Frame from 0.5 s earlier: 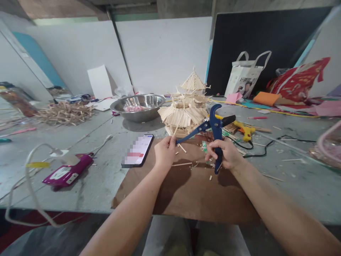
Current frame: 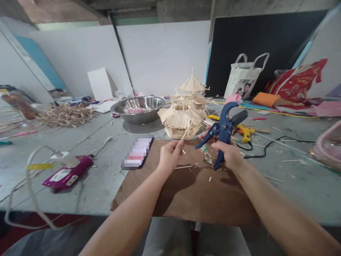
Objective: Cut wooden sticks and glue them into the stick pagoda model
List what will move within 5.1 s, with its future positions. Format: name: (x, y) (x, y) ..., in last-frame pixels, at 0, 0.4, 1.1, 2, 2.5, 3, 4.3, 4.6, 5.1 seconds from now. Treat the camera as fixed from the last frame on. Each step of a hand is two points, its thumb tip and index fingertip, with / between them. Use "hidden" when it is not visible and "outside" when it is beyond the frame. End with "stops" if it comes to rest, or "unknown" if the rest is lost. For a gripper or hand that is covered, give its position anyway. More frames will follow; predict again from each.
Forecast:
blue ratchet cutter: (224, 130) (201, 141) (196, 147) (195, 147) (195, 146) (197, 146) (197, 148) (197, 148) (196, 145)
long wooden stick: (185, 133) (185, 132) (194, 138) (195, 136) (195, 136) (196, 136) (198, 137) (198, 137) (195, 135)
left hand: (184, 142)/(184, 149) (182, 142)/(184, 149) (187, 148)/(184, 159) (188, 148)/(186, 159) (187, 146)/(187, 153) (188, 147)/(190, 153) (190, 150)/(190, 157) (189, 150)/(193, 154) (189, 147)/(189, 150)
right hand: (212, 144)/(207, 139) (209, 152)/(202, 138) (204, 158)/(197, 143) (205, 158)/(198, 147) (203, 156)/(201, 151) (204, 156)/(198, 144) (204, 157)/(196, 145) (205, 158)/(197, 148) (203, 155)/(199, 147)

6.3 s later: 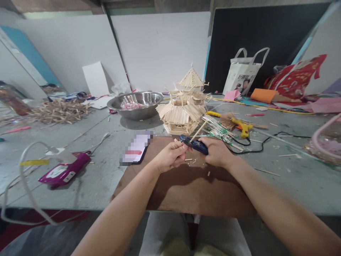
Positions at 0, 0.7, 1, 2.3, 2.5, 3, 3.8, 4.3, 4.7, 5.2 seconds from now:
long wooden stick: (196, 134) (198, 134) (199, 137) (195, 131) (195, 132) (200, 136) (189, 129) (192, 143) (191, 147) (191, 147)
left hand: (188, 146)/(189, 152) (192, 147)/(192, 152) (192, 150)/(192, 157) (190, 144)/(189, 150) (190, 143)/(188, 150) (192, 150)/(191, 158) (184, 139)/(184, 147) (188, 147)/(185, 151) (191, 149)/(185, 154) (191, 149)/(184, 154)
right hand: (203, 154)/(197, 147) (203, 152)/(194, 137) (203, 152)/(194, 138) (203, 152)/(197, 143) (203, 151)/(195, 138) (203, 152)/(193, 136) (199, 153)/(202, 138) (197, 144)/(197, 142) (194, 147)/(195, 148) (195, 147)/(197, 150)

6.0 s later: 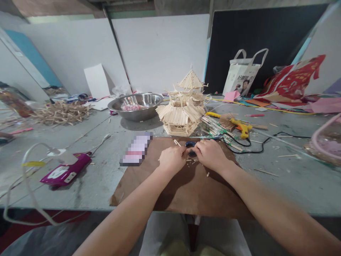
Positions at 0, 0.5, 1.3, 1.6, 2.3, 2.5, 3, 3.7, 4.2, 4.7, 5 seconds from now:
long wooden stick: (190, 147) (191, 147) (190, 147) (190, 147) (171, 137) (176, 138) (179, 137) (181, 136) (181, 135) (180, 133) (183, 134)
short wooden stick: (188, 160) (188, 160) (188, 160) (188, 160) (188, 160) (188, 160) (188, 160) (188, 160) (178, 164) (184, 163) (194, 142)
wooden stick offcut: hidden hidden hidden hidden (203, 152) (196, 154) (181, 158) stops
left hand: (189, 150)/(184, 155) (191, 149)/(186, 152) (190, 149)/(184, 153) (189, 149)/(184, 153) (178, 138)/(178, 141) (179, 140)/(177, 142) (180, 140)/(182, 138) (179, 141)/(181, 140) (180, 139)/(180, 138) (180, 138)/(182, 138) (184, 139)/(184, 144)
right hand: (194, 148)/(197, 151) (194, 148)/(195, 150) (194, 149)/(195, 152) (194, 149)/(196, 152) (197, 145)/(195, 149) (197, 147)/(189, 145) (185, 154)/(184, 154) (189, 152)/(187, 151) (184, 162)/(186, 163) (191, 166)/(188, 165) (191, 147)/(192, 148)

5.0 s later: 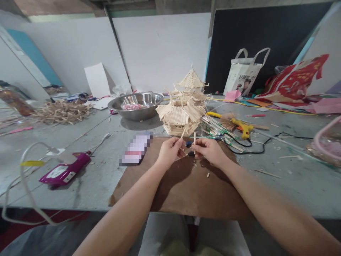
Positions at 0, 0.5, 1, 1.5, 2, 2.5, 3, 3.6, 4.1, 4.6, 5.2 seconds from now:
blue ratchet cutter: (191, 147) (191, 147) (191, 147) (191, 147) (191, 147) (191, 147) (191, 147) (196, 148) (201, 149) (213, 149) (210, 128)
long wooden stick: (183, 134) (192, 139) (193, 141) (194, 141) (197, 140) (196, 141) (194, 138) (185, 131) (182, 130) (180, 132) (174, 130)
short wooden stick: (194, 143) (193, 143) (195, 140) (196, 141) (201, 138) (201, 138) (200, 138) (186, 152) stops
left hand: (184, 139)/(184, 144) (193, 144)/(192, 152) (194, 146)/(194, 157) (195, 147)/(194, 157) (192, 148)/(193, 153) (190, 150)/(190, 156) (187, 147)/(187, 153) (183, 140)/(183, 147) (180, 139)/(181, 142) (179, 138)/(181, 142) (176, 135)/(179, 139)
right hand: (191, 147)/(192, 149) (191, 146)/(189, 148) (192, 145)/(190, 148) (193, 144)/(190, 145) (198, 138)/(198, 143) (198, 138)/(200, 142) (199, 137)/(198, 141) (194, 153)/(193, 147) (204, 156)/(204, 146) (217, 158)/(214, 141) (212, 139)/(211, 131)

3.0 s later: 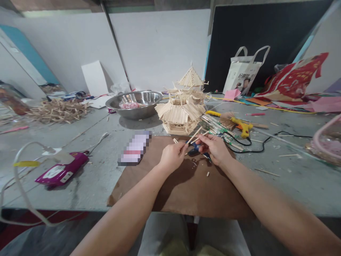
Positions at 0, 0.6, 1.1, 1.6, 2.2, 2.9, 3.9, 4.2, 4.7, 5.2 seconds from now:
blue ratchet cutter: (196, 147) (196, 147) (200, 148) (213, 148) (210, 126) (193, 141) stops
long wooden stick: (193, 137) (184, 130) (182, 129) (179, 131) (173, 129) (190, 130) stops
short wooden stick: (200, 137) (186, 152) stops
left hand: (187, 146)/(186, 152) (182, 139)/(182, 146) (179, 138)/(181, 141) (179, 137)/(181, 141) (175, 134)/(178, 138) (183, 141)/(180, 152) (183, 141)/(181, 151) (183, 141)/(184, 148) stops
right hand: (199, 136)/(197, 139) (194, 152)/(193, 146) (203, 155)/(204, 145) (216, 157)/(214, 140) (211, 138)/(211, 129) (204, 151)/(197, 138) (201, 153)/(198, 146) (200, 151)/(199, 147) (201, 151)/(196, 144) (202, 151)/(195, 142)

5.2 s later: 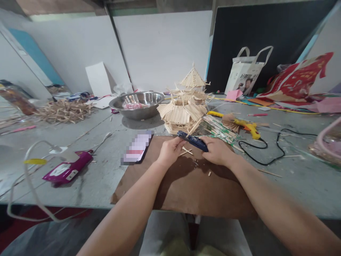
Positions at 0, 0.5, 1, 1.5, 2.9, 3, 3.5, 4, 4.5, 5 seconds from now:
right hand: (203, 151)/(196, 141) (204, 152)/(196, 139) (205, 153)/(195, 140) (203, 152)/(195, 139) (203, 152)/(200, 149) (202, 152)/(200, 149) (200, 151)/(199, 146) (204, 152)/(194, 138) stops

